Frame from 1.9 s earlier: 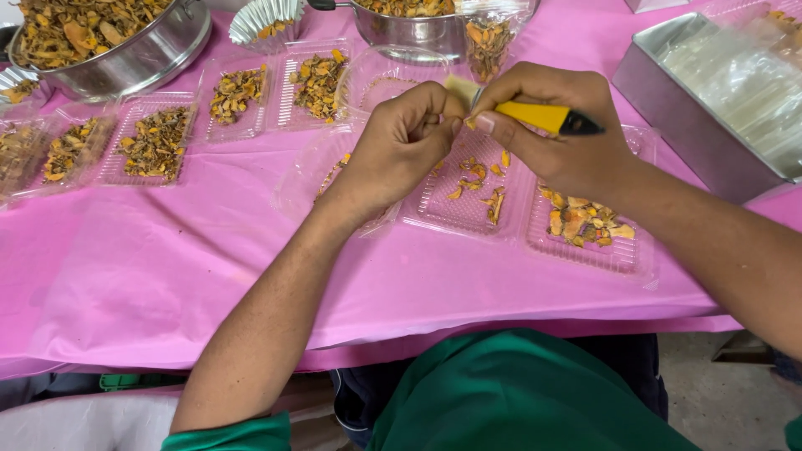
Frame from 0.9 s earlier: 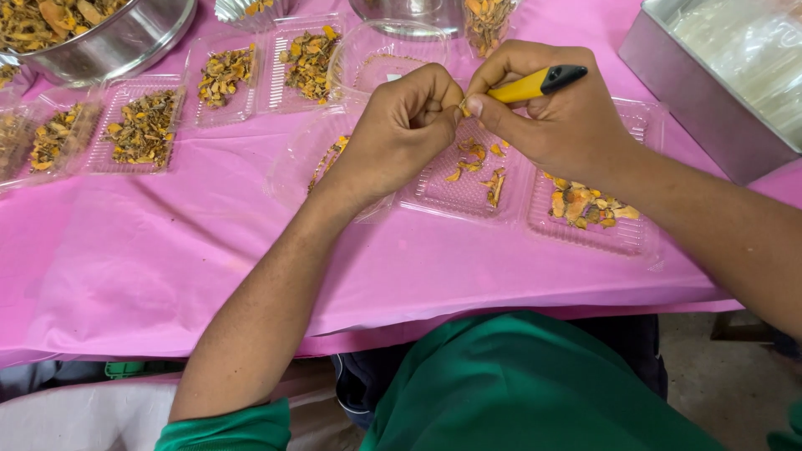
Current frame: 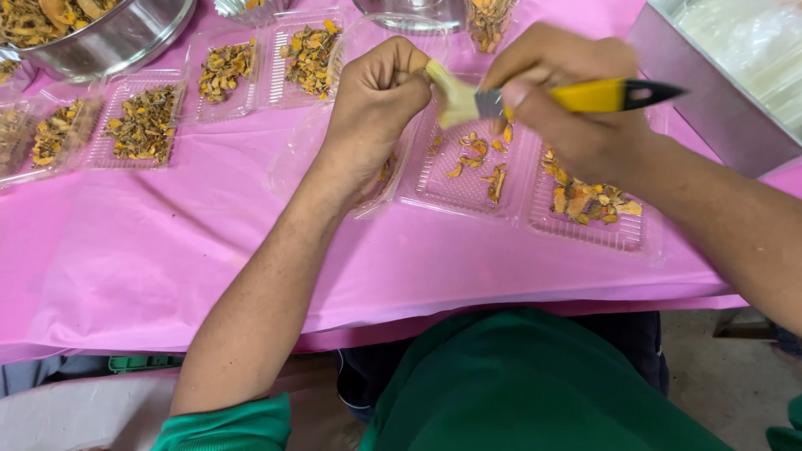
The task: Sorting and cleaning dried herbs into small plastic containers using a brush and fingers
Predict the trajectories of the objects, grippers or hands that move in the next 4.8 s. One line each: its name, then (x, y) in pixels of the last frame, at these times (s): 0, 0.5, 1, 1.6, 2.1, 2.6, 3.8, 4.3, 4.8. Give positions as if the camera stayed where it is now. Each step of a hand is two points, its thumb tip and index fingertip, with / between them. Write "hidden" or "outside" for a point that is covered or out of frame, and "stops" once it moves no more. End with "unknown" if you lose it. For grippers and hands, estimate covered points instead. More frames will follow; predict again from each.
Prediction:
yellow-handled paintbrush: (558, 98) (483, 134) (480, 134) (511, 80) (520, 79) (565, 102) (511, 89) (524, 74) (520, 76)
thin dried turmeric slice: (454, 172) (454, 172) (455, 139) (457, 91) (454, 94) (434, 74) (456, 98) (462, 90) (470, 99)
left hand: (426, 86)/(416, 93) (342, 149)/(335, 119) (401, 99)/(398, 103) (456, 95)/(444, 111) (451, 104)/(438, 112) (434, 82)/(427, 95) (450, 101)/(446, 109) (458, 93)/(449, 110) (458, 104)/(452, 115)
right hand: (508, 86)/(491, 91) (498, 152)/(438, 155) (462, 166)/(460, 168) (464, 99)/(472, 107) (478, 75)/(468, 92) (533, 98)/(503, 81) (461, 104)/(464, 88) (480, 79)/(480, 89) (476, 79)/(478, 90)

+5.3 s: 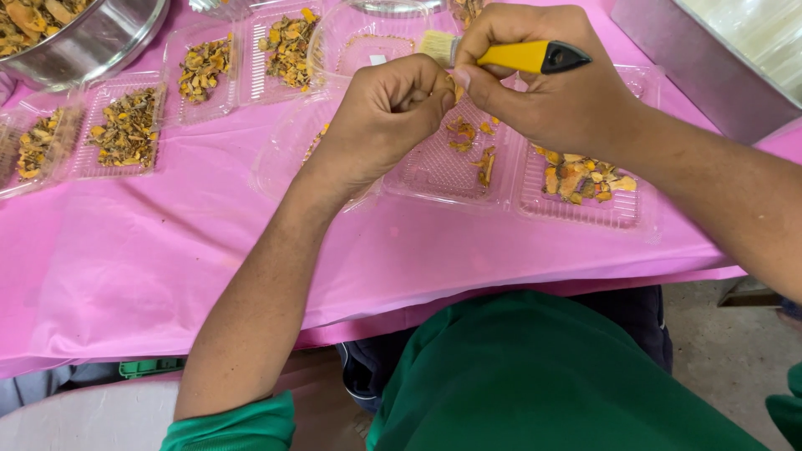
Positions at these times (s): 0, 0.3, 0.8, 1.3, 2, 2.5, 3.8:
yellow-handled paintbrush: (504, 55) (509, 51) (610, 31) (532, 100) (491, 82) (493, 81) (498, 68)
thin dried turmeric slice: (456, 88) (452, 84) (433, 68) (412, 46) hidden hidden hidden
curled dried turmeric piece: hidden hidden hidden hidden (460, 146) (460, 146) (450, 112)
left hand: (447, 95)/(422, 113) (443, 98)/(409, 110) (434, 81)/(409, 100) (414, 65)/(404, 84) (332, 100)/(318, 77) (339, 102)/(317, 97) (453, 125)/(446, 132)
right hand: (457, 71)/(465, 77) (467, 43)/(467, 65) (555, 22)/(520, 46) (498, 79)/(480, 80) (485, 116)/(459, 118) (468, 151)/(467, 129) (461, 112)/(464, 110)

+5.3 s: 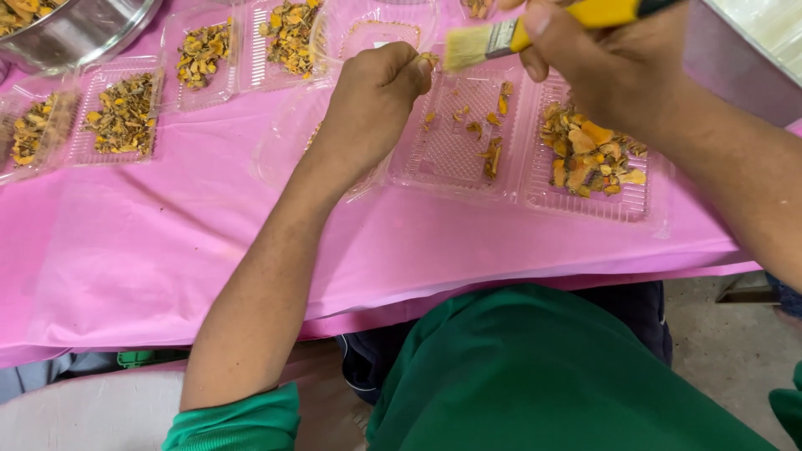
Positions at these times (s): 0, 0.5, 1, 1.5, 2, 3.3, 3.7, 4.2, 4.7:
yellow-handled paintbrush: (566, 20) (530, 63) (532, 31) (534, 5) (530, 49) (519, 76) (528, 73) (518, 77) (516, 51)
curled dried turmeric piece: (429, 59) (411, 58) (424, 51) (425, 47) (395, 23) hidden hidden hidden hidden
oblong orange turmeric sliver: (503, 105) (503, 105) (503, 105) (503, 105) (503, 105) hidden hidden hidden (477, 98)
left hand: (427, 64)/(402, 99) (420, 66)/(411, 89) (431, 59)/(421, 85) (428, 46)/(412, 77) (395, 32)/(378, 69) (377, 100)/(365, 115) (382, 96)/(370, 121) (370, 109)/(366, 110) (396, 80)/(396, 94)
right hand: (532, 9)/(534, 60) (511, 52)/(491, 53) unknown

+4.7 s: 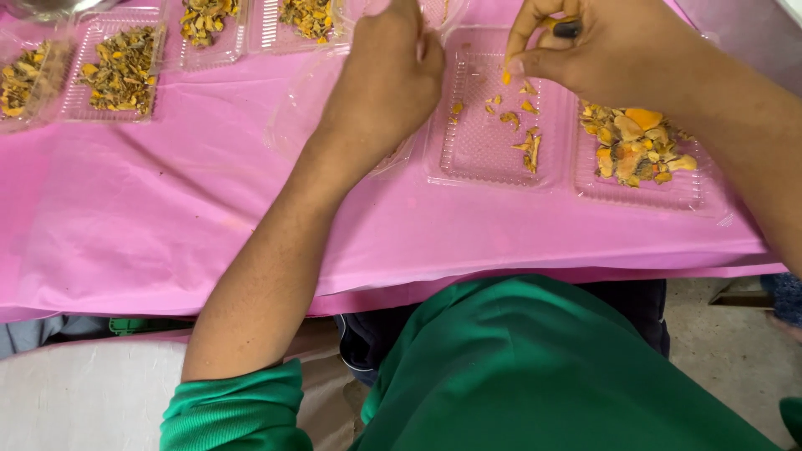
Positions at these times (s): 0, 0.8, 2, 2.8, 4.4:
yellow-handled paintbrush: (555, 25) outside (604, 6) outside (572, 21)
oblong orange turmeric sliver: (506, 75) (470, 32) (467, 15) (504, 16) hidden
left hand: (422, 49)/(421, 64) (470, 43)/(435, 59) (461, 31)/(456, 41) (495, 31)/(483, 48) (382, 82)/(372, 84)
right hand: (513, 63)/(513, 69) (551, 3)/(531, 3) (563, 11)/(512, 1) (511, 24)/(511, 14) (554, 29)/(531, 47)

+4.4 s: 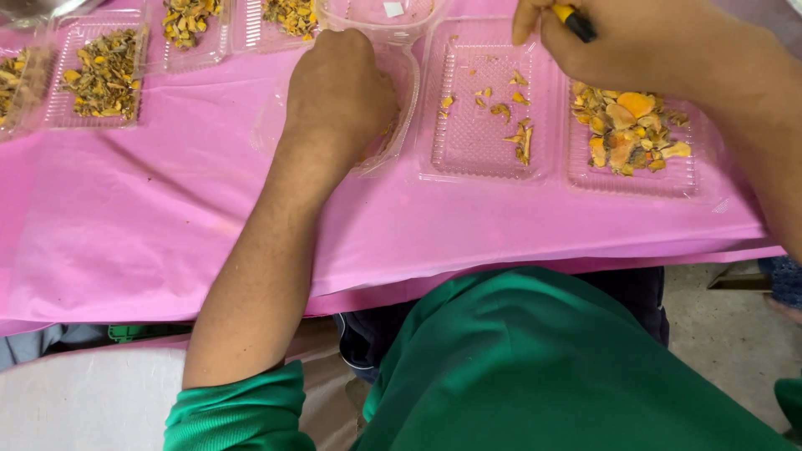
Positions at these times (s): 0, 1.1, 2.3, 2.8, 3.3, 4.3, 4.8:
yellow-handled paintbrush: (560, 9) (532, 38) outside (562, 3) (571, 9) outside (546, 19)
ragged dried turmeric piece: hidden (503, 84) (489, 56) (452, 15) (445, 12) outside (470, 18)
left hand: (369, 78)/(359, 80) (432, 52)/(432, 60) (488, 42)/(449, 74) (442, 17)/(443, 47) outside/(422, 37) outside/(444, 25) (462, 2)/(459, 38)
right hand: (542, 17)/(520, 36) (509, 62)/(503, 70) (483, 25)/(493, 37) unknown

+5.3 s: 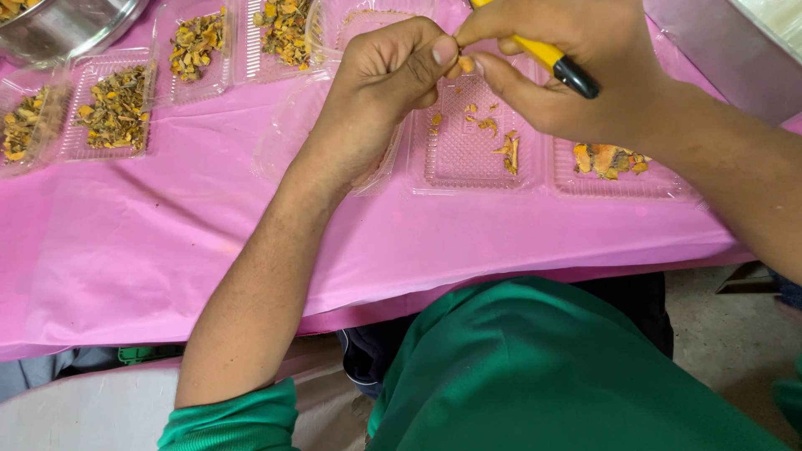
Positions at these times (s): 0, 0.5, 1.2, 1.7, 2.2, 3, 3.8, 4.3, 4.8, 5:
yellow-handled paintbrush: (524, 40) (528, 10) (536, 10) (529, 21) (508, 24) (519, 31) (572, 5) (586, 2) (540, 47) outside
ragged dried turmeric piece: (460, 63) (466, 36) (459, 51) (465, 58) (454, 54) (459, 70) (412, 31) (411, 14) stops
left hand: (450, 42)/(453, 79) (460, 44)/(449, 73) (461, 54)/(439, 78) (462, 58)/(425, 86) (453, 58)/(438, 75) (456, 57)/(436, 82) (402, 34)/(383, 60) (395, 13)/(398, 37) (396, 16)/(407, 26) (396, 22)/(387, 41)
right hand: (473, 46)/(455, 45) (474, 29)/(470, 35) (469, 20)/(491, 53) (466, 45)/(472, 47) (459, 53)/(463, 50) (461, 62)/(467, 59) (562, 34)/(527, 68) outside/(568, 54) (529, 18)/(513, 43) (569, 28)/(568, 47)

